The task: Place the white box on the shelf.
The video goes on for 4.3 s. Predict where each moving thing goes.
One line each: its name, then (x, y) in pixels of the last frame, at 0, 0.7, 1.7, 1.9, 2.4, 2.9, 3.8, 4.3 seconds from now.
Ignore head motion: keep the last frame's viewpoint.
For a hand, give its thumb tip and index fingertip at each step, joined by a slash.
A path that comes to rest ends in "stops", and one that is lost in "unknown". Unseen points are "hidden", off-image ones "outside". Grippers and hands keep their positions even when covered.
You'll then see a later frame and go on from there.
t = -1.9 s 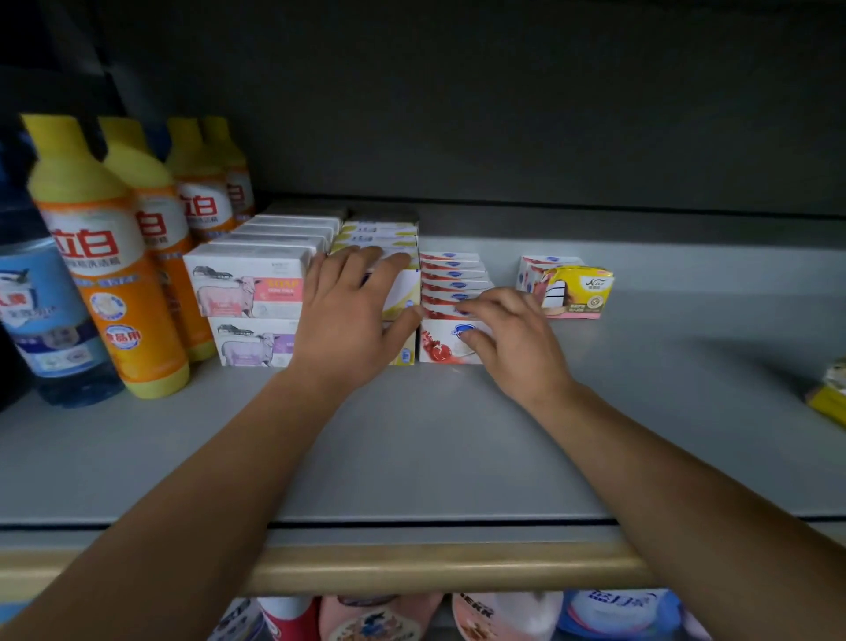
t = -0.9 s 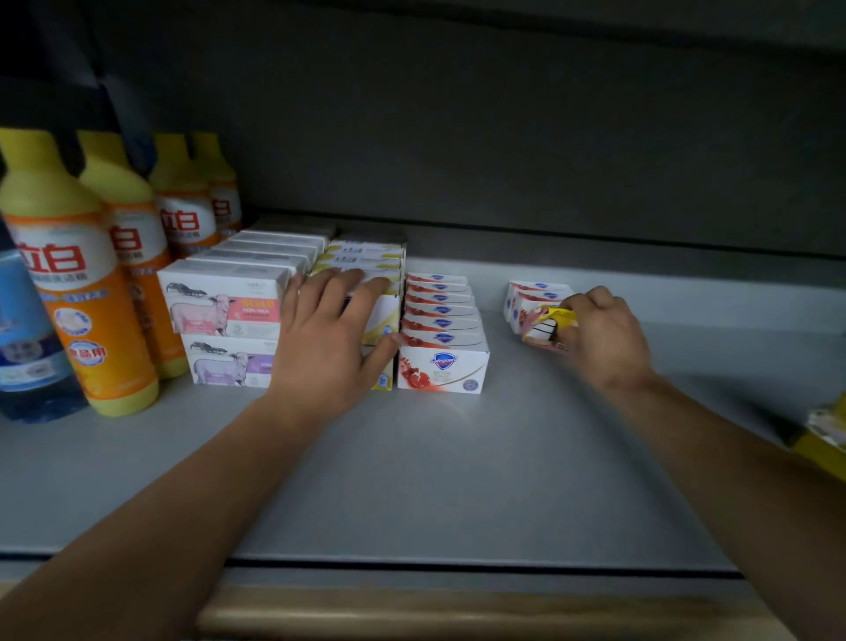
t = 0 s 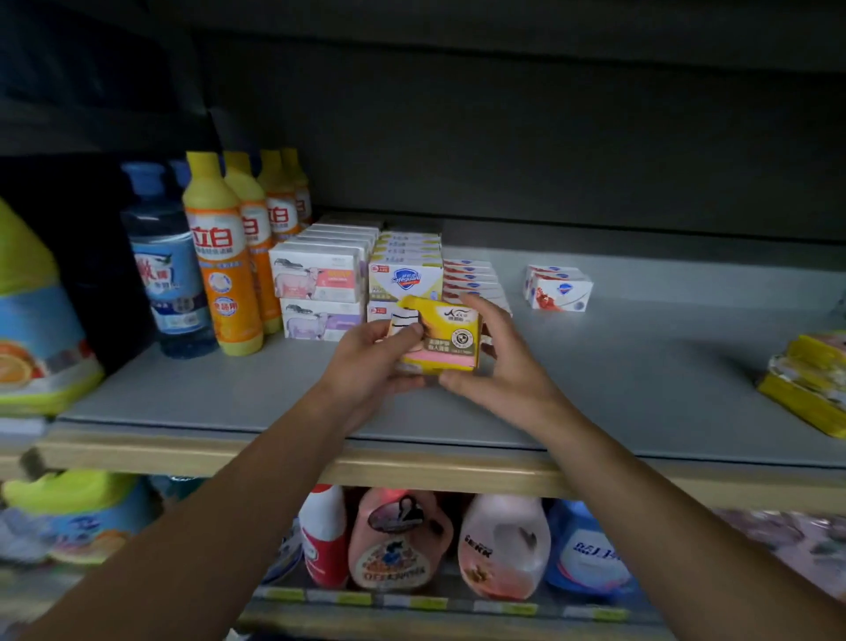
yellow soap box with pink stripe: (436, 336) (436, 355) (530, 345) (658, 350) outside (841, 328) (828, 330) (828, 330)
left hand: (422, 333)/(428, 331) (409, 317)/(416, 334) (508, 337)/(516, 350) (592, 347)/(594, 362) (640, 429)/(622, 392) (635, 426)/(621, 392) (456, 295)/(435, 264) (454, 290)/(433, 262)
right hand: (439, 378)/(453, 306) (449, 380)/(455, 329) (516, 386)/(523, 316) (638, 380)/(661, 323) outside (831, 333)/outside (542, 300)/(557, 273) (557, 299)/(562, 271)

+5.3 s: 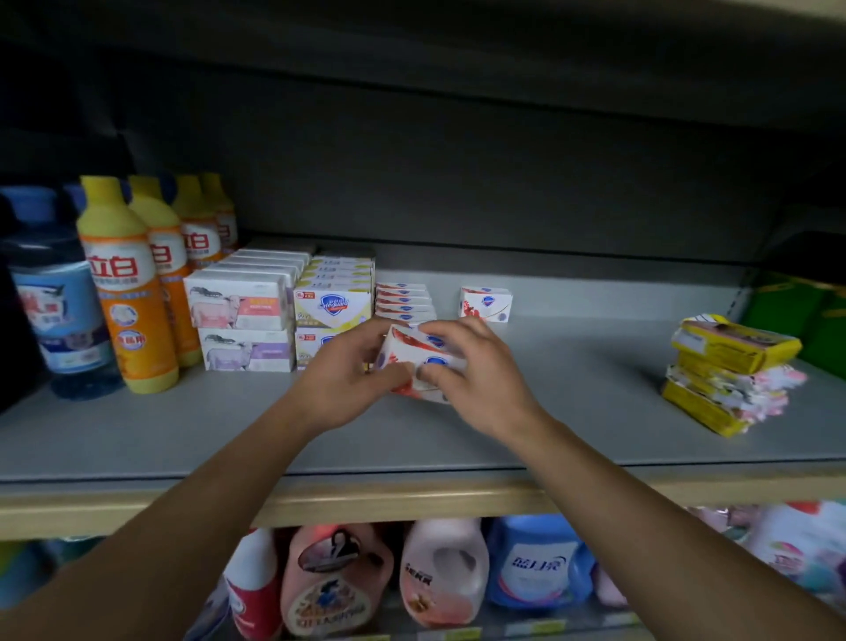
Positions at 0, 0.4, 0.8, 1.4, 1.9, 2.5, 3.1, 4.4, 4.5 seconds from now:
white pomegranate soap box: (420, 362) (362, 374) (389, 367) (384, 369) (384, 376) (399, 395) (426, 347) (410, 299) (408, 301)
left hand: (404, 367)/(414, 338) (334, 353)/(346, 359) (343, 337)/(350, 391) (361, 366)/(358, 360) (363, 387)/(360, 358) (363, 370)/(361, 358) (368, 320)/(349, 287) stops
right hand: (422, 368)/(420, 328) (398, 412)/(394, 346) (428, 354)/(410, 383) (428, 355)/(417, 340) (418, 394)/(412, 358) (421, 376)/(423, 349) (445, 347)/(433, 316) (423, 297)/(433, 263) (434, 309)/(443, 289)

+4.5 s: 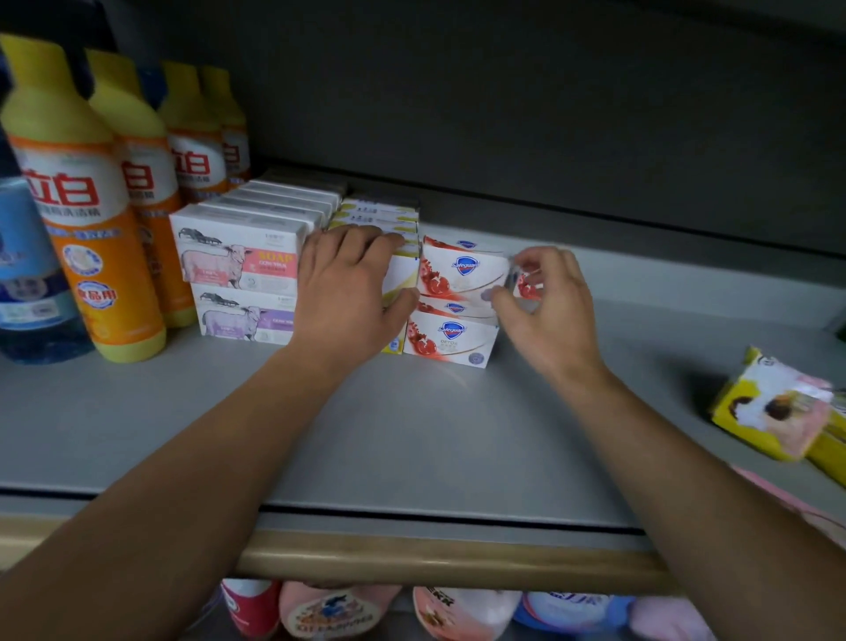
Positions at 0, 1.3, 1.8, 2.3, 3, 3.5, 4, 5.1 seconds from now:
white pomegranate soap box: (529, 283) (526, 273) (534, 291) (561, 300) (413, 378) (450, 393) (421, 386) (491, 319)
left hand: (411, 289)/(390, 244) (409, 280)/(390, 245) (410, 283)/(390, 246) (422, 279)/(399, 229) (381, 348)/(392, 357) (395, 344)/(365, 422) (384, 349)/(389, 353) (405, 278)/(391, 240)
right hand: (497, 288)/(512, 262) (517, 281)/(530, 254) (550, 292)/(552, 265) (571, 302)/(572, 256) (437, 421)/(449, 338) (512, 351)/(469, 388) (456, 418)/(460, 352) (500, 335)/(507, 285)

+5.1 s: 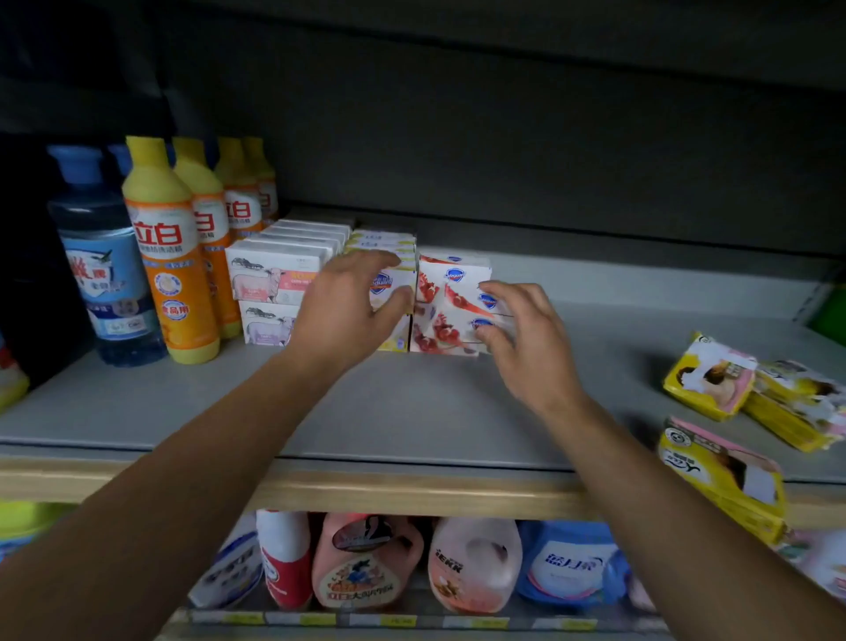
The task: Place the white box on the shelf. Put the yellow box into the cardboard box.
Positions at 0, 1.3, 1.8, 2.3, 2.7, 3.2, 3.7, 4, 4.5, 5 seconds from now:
yellow soap box with pink stripe: (723, 476) (723, 476) (710, 472) (651, 396) (627, 383) (576, 434) outside outside outside outside
white pomegranate soap box: (473, 315) (452, 294) (452, 294) (452, 294) (452, 294) (452, 294) (452, 294) hidden hidden hidden
crumpled yellow and white soap box: (711, 377) (711, 377) (711, 377) (711, 377) (693, 371) (713, 419) outside outside outside outside
left hand: (404, 285)/(393, 258) (422, 292)/(415, 248) (633, 435)/(624, 413) (628, 390)/(630, 385) (599, 377)/(612, 374) (550, 385)/(567, 391) outside outside outside outside
right hand: (482, 327)/(485, 288) (502, 305)/(510, 267) (702, 519)/(693, 433) (697, 394)/(719, 343) (681, 390)/(698, 339) (691, 428)/(710, 398) outside outside outside outside

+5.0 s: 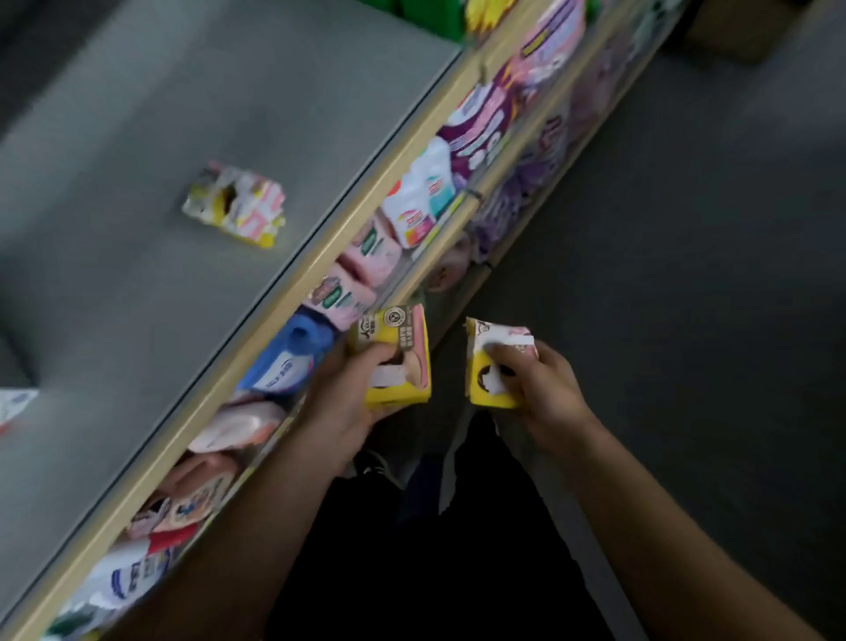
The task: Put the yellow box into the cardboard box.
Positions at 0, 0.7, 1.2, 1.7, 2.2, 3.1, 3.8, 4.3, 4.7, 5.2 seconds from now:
yellow soap box with pink stripe: (394, 354) (707, 135) outside outside outside outside outside (737, 32) stops
crumpled yellow and white soap box: (500, 363) (813, 203) outside outside outside outside outside (751, 15) stops
left hand: (393, 347)/(392, 330) (717, 128)/(713, 124) outside outside outside outside outside (741, 31)/(715, 40) outside outside
right hand: (487, 348)/(488, 347) (818, 182)/(821, 184) outside outside outside outside outside (752, 12)/(746, 4) outside outside

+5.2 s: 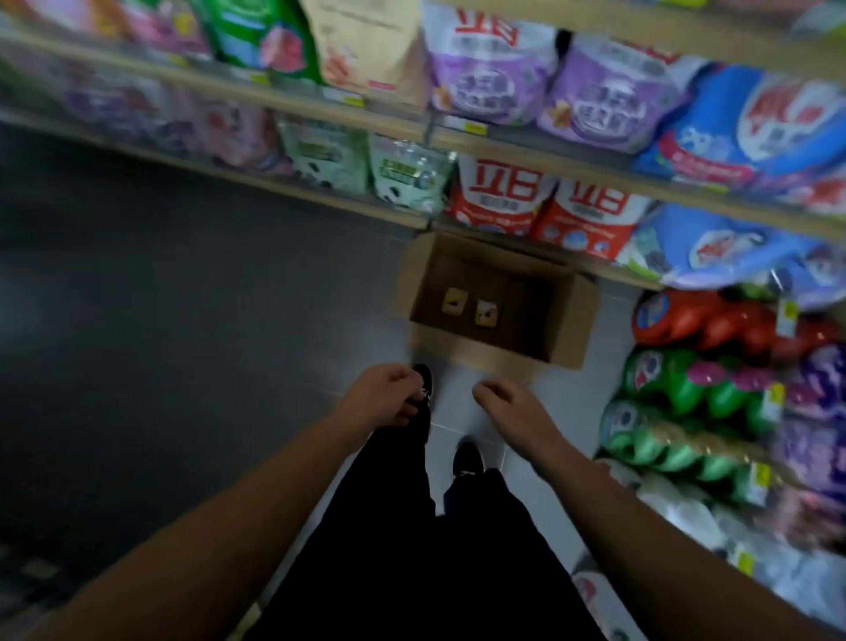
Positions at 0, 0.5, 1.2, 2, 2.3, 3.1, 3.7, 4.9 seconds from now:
left hand: (419, 381)/(424, 390) (258, 578)/(263, 570) outside outside outside outside outside outside
right hand: (475, 386)/(472, 385) (367, 519)/(372, 514) (9, 454)/(38, 450) outside outside outside outside outside

